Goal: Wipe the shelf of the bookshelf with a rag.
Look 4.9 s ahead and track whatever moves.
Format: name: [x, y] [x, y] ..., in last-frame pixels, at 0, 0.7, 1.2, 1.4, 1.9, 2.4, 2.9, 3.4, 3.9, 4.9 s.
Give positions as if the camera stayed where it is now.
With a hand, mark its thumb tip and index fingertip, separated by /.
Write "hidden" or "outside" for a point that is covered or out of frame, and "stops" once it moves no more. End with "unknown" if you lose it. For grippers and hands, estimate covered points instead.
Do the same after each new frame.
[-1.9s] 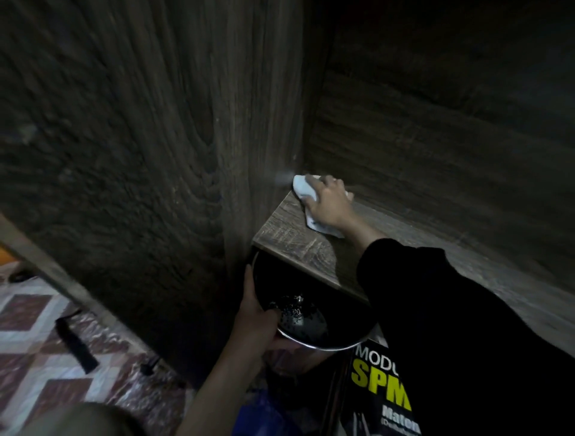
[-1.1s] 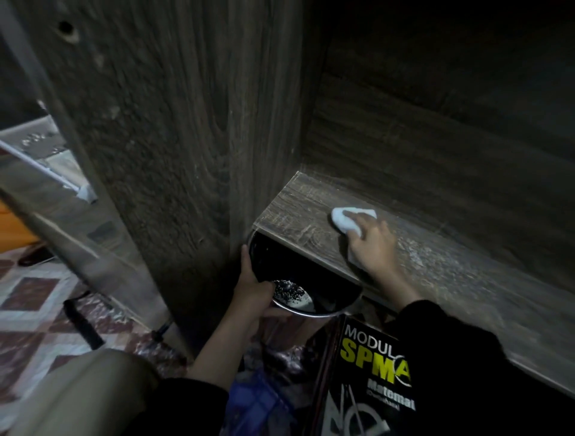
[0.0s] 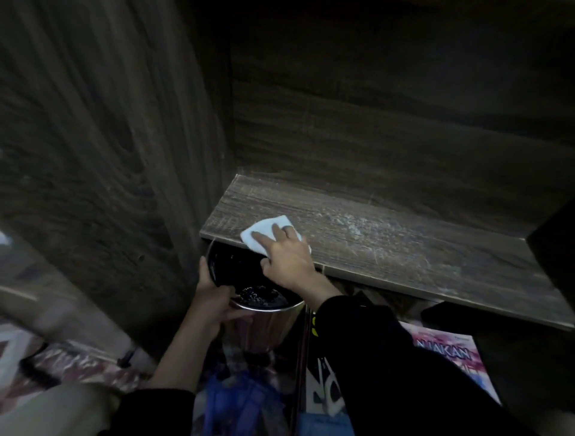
light blue rag: [270, 235] [225, 210] [275, 253] [370, 224] [341, 236] [266, 245] [521, 261] [454, 257] [334, 232] [310, 297]
steel pot with dark interior: [258, 288] [246, 288] [255, 288] [259, 286] [271, 289] [269, 293] [275, 287] [274, 289] [269, 292] [257, 298]
left hand: [233, 294]/[208, 254] [228, 290]/[197, 252] [231, 292]/[199, 256] [235, 296]/[202, 258] [247, 295]/[218, 258] [251, 291]/[220, 256] [248, 289]/[227, 259] [249, 292]/[227, 260] [249, 292]/[222, 255] [237, 314]/[208, 273]
right hand: [263, 258]/[253, 228] [228, 216]/[212, 205] [276, 254]/[258, 250] [368, 223]/[359, 209] [322, 245]/[331, 223] [267, 242]/[257, 224] [520, 265]/[520, 253] [436, 260]/[451, 241] [316, 239]/[329, 216] [311, 299]/[305, 283]

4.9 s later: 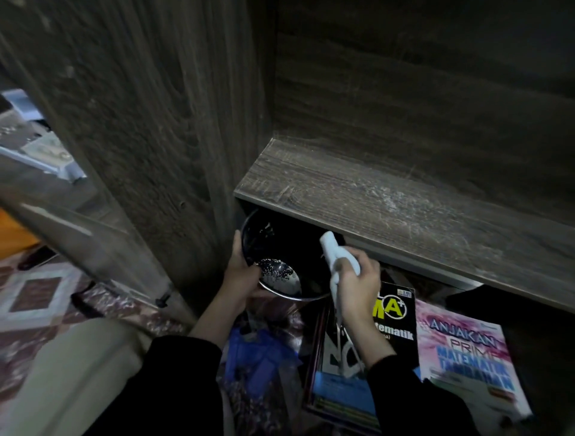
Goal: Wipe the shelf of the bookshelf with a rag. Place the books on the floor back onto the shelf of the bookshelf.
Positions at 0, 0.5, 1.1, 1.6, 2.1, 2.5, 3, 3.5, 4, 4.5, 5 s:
light blue rag: [339, 263] [321, 285] [314, 281] [435, 232] hidden outside outside outside stops
steel pot with dark interior: [286, 259] [287, 268] [280, 266] [297, 272] stops
left hand: [264, 272]/[239, 231] [263, 285]/[242, 255] [260, 288]/[234, 265] [406, 219]/[435, 176] unknown
right hand: [339, 264]/[335, 249] [323, 275]/[315, 283] [314, 270]/[311, 278] [437, 221]/[407, 206] unknown

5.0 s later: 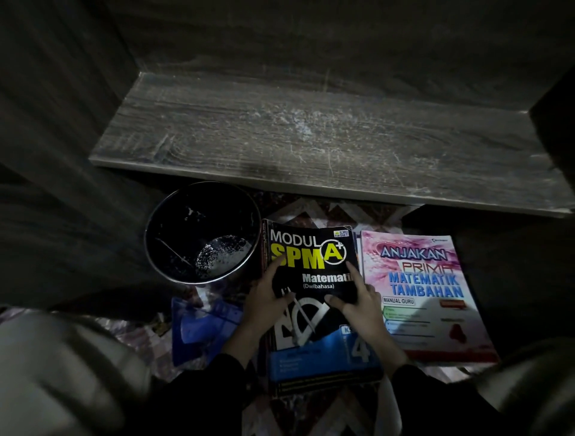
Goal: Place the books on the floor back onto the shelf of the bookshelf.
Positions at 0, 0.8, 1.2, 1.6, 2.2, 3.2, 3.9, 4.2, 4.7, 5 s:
book stack with black Modul SPM cover: [316, 304] [285, 302] outside outside outside outside stops
stack of purple Buku Nota notebooks: hidden hidden [280, 245] [280, 245] [280, 245] [314, 306] [309, 306] [321, 303] [316, 308] [290, 308]
left hand: [297, 294]/[286, 251] [209, 269]/[202, 149] unknown
right hand: [324, 296]/[347, 261] [378, 366]/[320, 231] [194, 83]/outside [153, 41]/outside [115, 86]/outside [341, 291]/[345, 271] [327, 306]/[349, 267] [331, 288]/[353, 266] [346, 287]/[354, 266] [330, 317]/[318, 316]

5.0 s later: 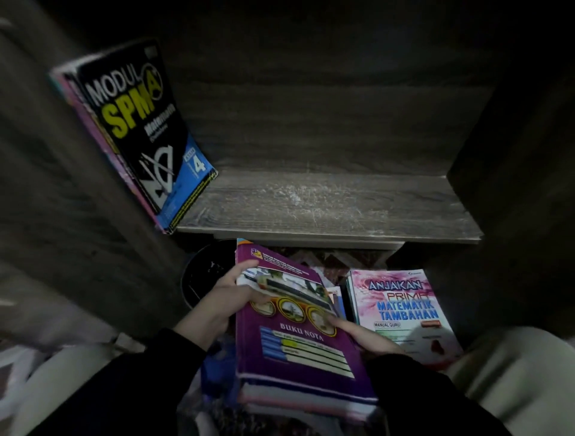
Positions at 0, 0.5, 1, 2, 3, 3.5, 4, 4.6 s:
stack of purple Buku Nota notebooks: [295, 324] [263, 286] [244, 246] [215, 149] [205, 149] [166, 130] stops
book stack with pink Anjakan Prima cover: [400, 315] [400, 315] [400, 315] [400, 315] [400, 315] [400, 315] [400, 320] [366, 317]
left hand: [267, 301]/[264, 264] [223, 272]/[216, 225] [188, 222]/[178, 161] [181, 160]/[122, 130] [214, 196]/[211, 166] [356, 298]/[358, 284] [374, 330]/[344, 302] [345, 315]/[326, 286]
right hand: [322, 321]/[316, 331] [291, 298]/[302, 243] [272, 260]/[262, 181] [223, 149]/[216, 75] [252, 168]/[252, 131] [395, 295]/[396, 293] [395, 321]/[422, 299] [378, 324]/[396, 308]

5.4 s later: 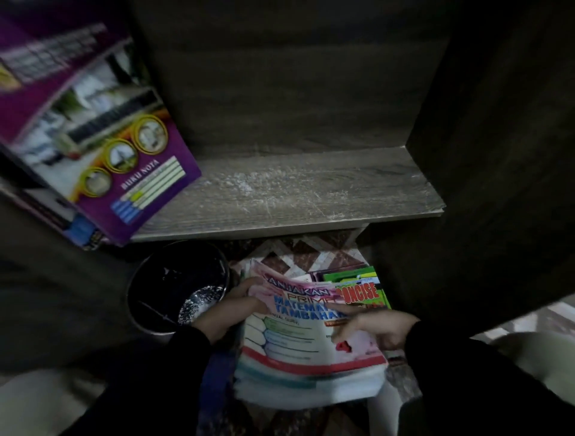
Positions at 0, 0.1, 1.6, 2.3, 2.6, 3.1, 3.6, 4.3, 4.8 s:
book stack with pink Anjakan Prima cover: [307, 333] [292, 343] [138, 129] [161, 179] stops
book stack with yellow Cerita Hantu cover: [277, 315] [277, 315] [277, 315] [277, 315] [277, 315] [284, 326] [287, 326] [292, 317] [268, 323]
left hand: [271, 312]/[272, 289] [248, 316]/[259, 293] [149, 195]/[99, 137] [200, 217]/[202, 195] [273, 308]/[270, 296] [278, 321]/[250, 310] [272, 321]/[248, 307] [282, 306]/[252, 273] [239, 304]/[193, 267]
right hand: [332, 345]/[319, 308] [338, 355]/[310, 314] [193, 160]/[180, 89] [243, 188]/[226, 169] [302, 299]/[301, 281] [286, 326]/[316, 300] [289, 324]/[312, 298] [305, 300]/[324, 294] [284, 316]/[295, 265]

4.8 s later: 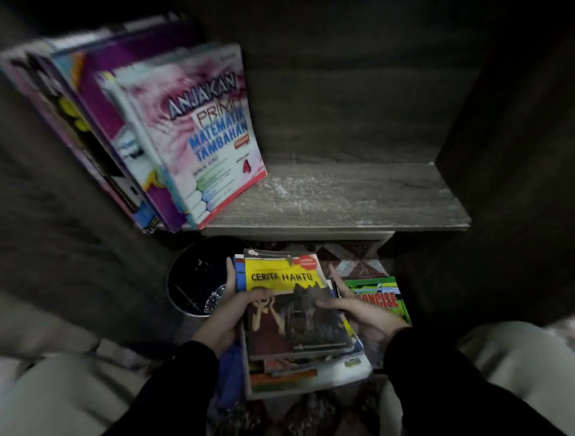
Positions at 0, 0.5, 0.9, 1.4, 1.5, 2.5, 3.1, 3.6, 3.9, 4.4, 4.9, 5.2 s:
book stack with yellow Cerita Hantu cover: [295, 315] [278, 219] [250, 146] [251, 149] [249, 149] [253, 169] stops
book stack with green Concise cover: [379, 301] [379, 301] [379, 301] [379, 301] [379, 301] hidden [380, 319] [380, 319] [382, 321] [369, 318] [318, 304] [314, 291]
left hand: [273, 292]/[232, 256] [251, 196]/[241, 148] [237, 153]/[222, 123] [247, 181]/[233, 145] [246, 201]/[234, 159] [280, 210]/[282, 212] [369, 323]/[352, 300] [379, 316]/[369, 312] [384, 316]/[347, 292] [361, 306]/[352, 279] [305, 288]/[280, 247] [296, 278]/[293, 245]
right hand: [313, 306]/[323, 263] [303, 240]/[290, 157] [268, 165]/[271, 86] [273, 168]/[274, 110] [272, 168]/[273, 114] [308, 188]/[307, 176] [382, 313]/[405, 298] [379, 309]/[400, 297] [378, 309]/[406, 296] [374, 297]/[369, 306] [324, 286]/[345, 268] [323, 310]/[324, 245]

